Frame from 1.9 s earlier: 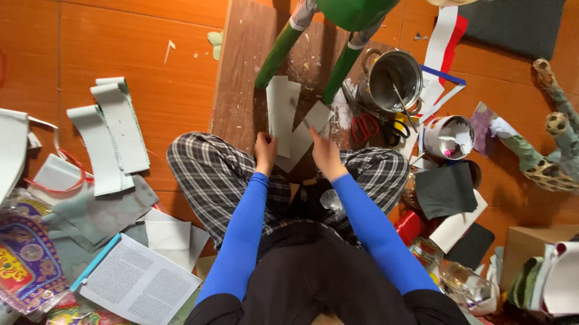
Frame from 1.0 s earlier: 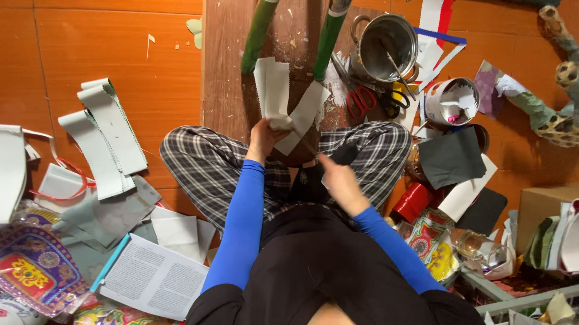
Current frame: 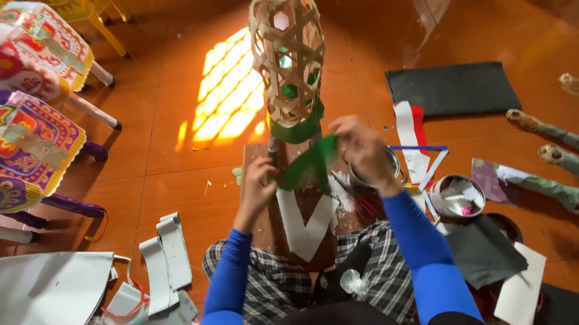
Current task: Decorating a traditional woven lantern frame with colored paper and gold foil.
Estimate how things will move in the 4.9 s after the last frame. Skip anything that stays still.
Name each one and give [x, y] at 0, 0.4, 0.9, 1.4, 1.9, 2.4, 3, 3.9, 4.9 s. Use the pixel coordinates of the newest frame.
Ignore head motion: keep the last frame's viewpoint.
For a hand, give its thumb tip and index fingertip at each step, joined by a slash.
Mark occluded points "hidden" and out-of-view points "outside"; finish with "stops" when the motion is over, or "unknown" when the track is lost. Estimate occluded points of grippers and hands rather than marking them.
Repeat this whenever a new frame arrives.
woven bamboo horse frame with green paper: [293, 99] [293, 99] [293, 99] [293, 99] [293, 99] [296, 124] [301, 119] [304, 119] [301, 129]
green paper strip with white back: [308, 162] [293, 70] [298, 65] [298, 72] [298, 85] hidden hidden hidden hidden
left hand: [276, 183]/[275, 170] [251, 74]/[252, 66] [273, 56]/[256, 35] [270, 62]/[247, 42] [268, 67]/[270, 55] [265, 128]/[269, 113] [292, 160]/[280, 144] [286, 165]/[276, 148] [287, 167]/[274, 157]
right hand: [336, 142]/[335, 140] [333, 55]/[328, 50] [326, 56]/[327, 34] [329, 64]/[309, 62] [325, 71]/[315, 70] [324, 136]/[325, 116] [318, 164]/[330, 134] [324, 157]/[329, 139] [320, 160]/[333, 136]

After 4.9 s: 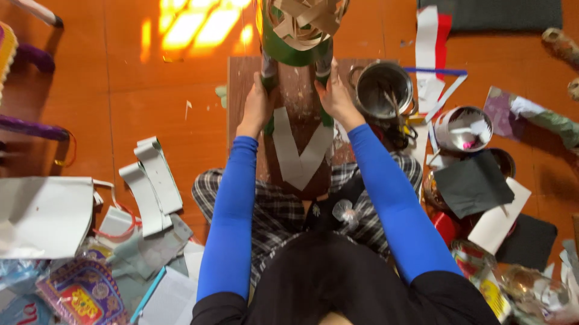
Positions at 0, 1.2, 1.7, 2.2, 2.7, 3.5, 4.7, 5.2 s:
woven bamboo horse frame with green paper: [299, 32] [295, 44] [295, 40] outside stops
green paper strip with white back: [286, 144] [286, 144] [286, 144] [286, 144] [275, 133] [290, 139] [269, 134] [264, 123]
thin wooden glue brush: [394, 107] [394, 107] [394, 107] [386, 98] [383, 97] [350, 116] [294, 146] [304, 166]
left hand: [276, 88]/[261, 74] [277, 89]/[265, 76] [272, 96]/[252, 70] [283, 164]/[263, 159] [276, 164]/[263, 155] [280, 153]/[282, 149] [280, 158]/[285, 157] [276, 150]/[284, 148]
right hand: [317, 81]/[335, 49] [317, 91]/[319, 87] [312, 112]/[332, 88] [378, 112]/[380, 107] [395, 106]/[395, 103] [355, 129]/[346, 133] [302, 153]/[296, 142] [322, 181]/[315, 174]

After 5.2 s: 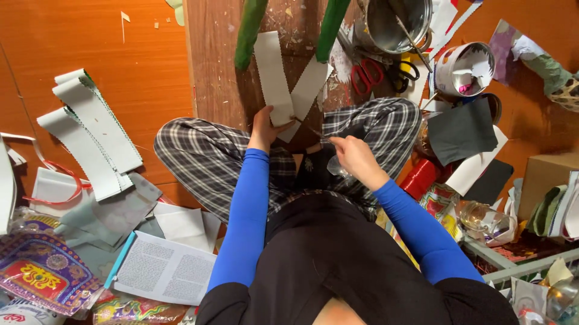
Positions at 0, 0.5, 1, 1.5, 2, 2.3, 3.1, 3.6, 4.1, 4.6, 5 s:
woven bamboo horse frame with green paper: [291, 14] [291, 14] [291, 14] [291, 14] [291, 14] [291, 14] [291, 14] [291, 14] outside outside [272, 48]
green paper strip with white back: [273, 79] [279, 85] [297, 85] [372, 132] outside [529, 184] [515, 25] outside outside outside outside
thin wooden glue brush: [312, 130] [314, 90] [320, 81] [394, 52] [407, 50] stops
left hand: [271, 105]/[278, 102] [270, 108]/[277, 107] [273, 104]/[279, 102] [276, 110]/[276, 93] [287, 136]/[297, 114] [272, 132]/[274, 111] [298, 16]/outside outside outside [275, 87]/[274, 68] [292, 157]/[296, 129]
right hand: [334, 149]/[325, 140] [328, 104]/[328, 105] [326, 91]/[321, 76] [397, 70]/[404, 46] [347, 54]/[314, 71] [347, 43]/[317, 62] outside outside outside [345, 82]/[320, 78] [344, 137]/[323, 125]

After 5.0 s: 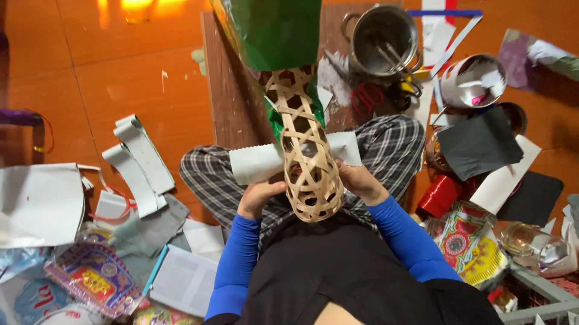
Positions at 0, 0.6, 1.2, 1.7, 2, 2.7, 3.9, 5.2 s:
woven bamboo horse frame with green paper: [288, 81] [297, 95] [291, 98] [283, 102] [285, 103] [279, 100] [289, 60] outside
green paper strip with white back: [295, 157] [309, 166] [309, 169] [300, 164] [296, 164] [285, 164] [296, 128] hidden
left hand: [283, 183]/[291, 157] [279, 174]/[293, 167] [284, 183]/[287, 166] [295, 174]/[290, 153] [302, 173]/[289, 149] [290, 174]/[264, 140] [280, 141]/[270, 89] [255, 70]/[249, 40]
right hand: [336, 161]/[319, 151] [348, 152]/[333, 148] [335, 175]/[322, 160] [322, 170]/[313, 157] [312, 171]/[318, 144] [307, 179]/[299, 149] [309, 129]/[301, 116] outside

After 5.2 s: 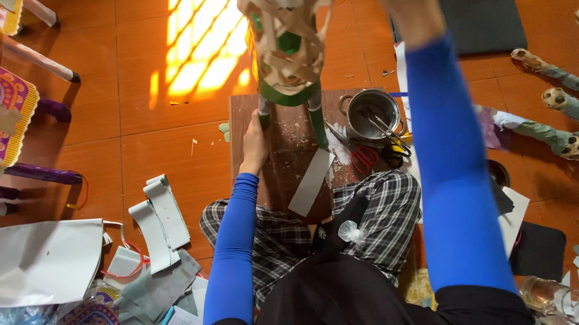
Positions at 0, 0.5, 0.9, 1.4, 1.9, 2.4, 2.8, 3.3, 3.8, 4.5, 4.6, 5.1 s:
woven bamboo horse frame with green paper: [288, 63] [291, 63] [291, 64] [258, 91] [244, 111] [258, 67] [287, 60] [320, 80] [322, 79] [293, 63] [291, 64] [287, 59]
left hand: [259, 131]/[256, 108] [258, 128]/[256, 103] [263, 124]/[247, 100] [253, 149]/[248, 136] [233, 155]/[230, 145] [245, 148]/[245, 132] [249, 109]/[236, 78] [258, 68]/[234, 54] [253, 66]/[242, 61] [250, 149]/[249, 145] [248, 141]/[244, 134] [270, 117]/[253, 90]
right hand: [341, 54]/[337, 19] [316, 126]/[319, 97] [331, 127]/[327, 115] [302, 65]/[313, 43] [311, 66]/[313, 51] [331, 59]/[315, 58] [317, 116]/[313, 102] [329, 125]/[328, 114] [333, 134]/[332, 126] [319, 109]/[320, 92] [316, 117]/[325, 96] [304, 118]/[319, 91]

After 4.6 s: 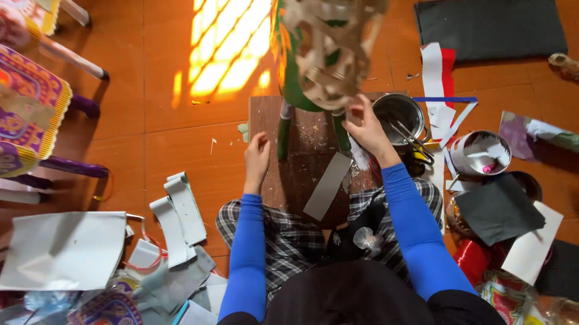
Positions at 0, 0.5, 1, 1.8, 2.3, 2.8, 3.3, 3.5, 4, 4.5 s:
woven bamboo horse frame with green paper: [318, 63] [315, 59] [308, 49] [315, 64] [326, 58] stops
green paper strip with white back: [327, 185] [327, 185] [327, 185] [327, 185] [327, 176] [315, 180] [312, 183] [316, 188] [313, 182] [310, 178]
thin wooden glue brush: [412, 140] [412, 140] [412, 140] [412, 140] [412, 140] [412, 140] [406, 127] [382, 146] [387, 164] [308, 161]
left hand: [267, 141]/[264, 133] [292, 118]/[277, 90] [290, 117]/[273, 89] [286, 117]/[271, 97] [321, 197]/[307, 184] [315, 201]/[306, 194] [307, 193]/[304, 189] [313, 194]/[307, 194] [313, 191]/[311, 190] [313, 197]/[309, 191]
right hand: [342, 121]/[352, 99] [328, 121]/[347, 93] [328, 106]/[331, 93] [349, 161]/[349, 160] [391, 175]/[390, 176] [384, 146]/[381, 140] [406, 144]/[405, 139] [382, 166]/[387, 161] [391, 165]/[382, 166] [330, 171]/[322, 164]

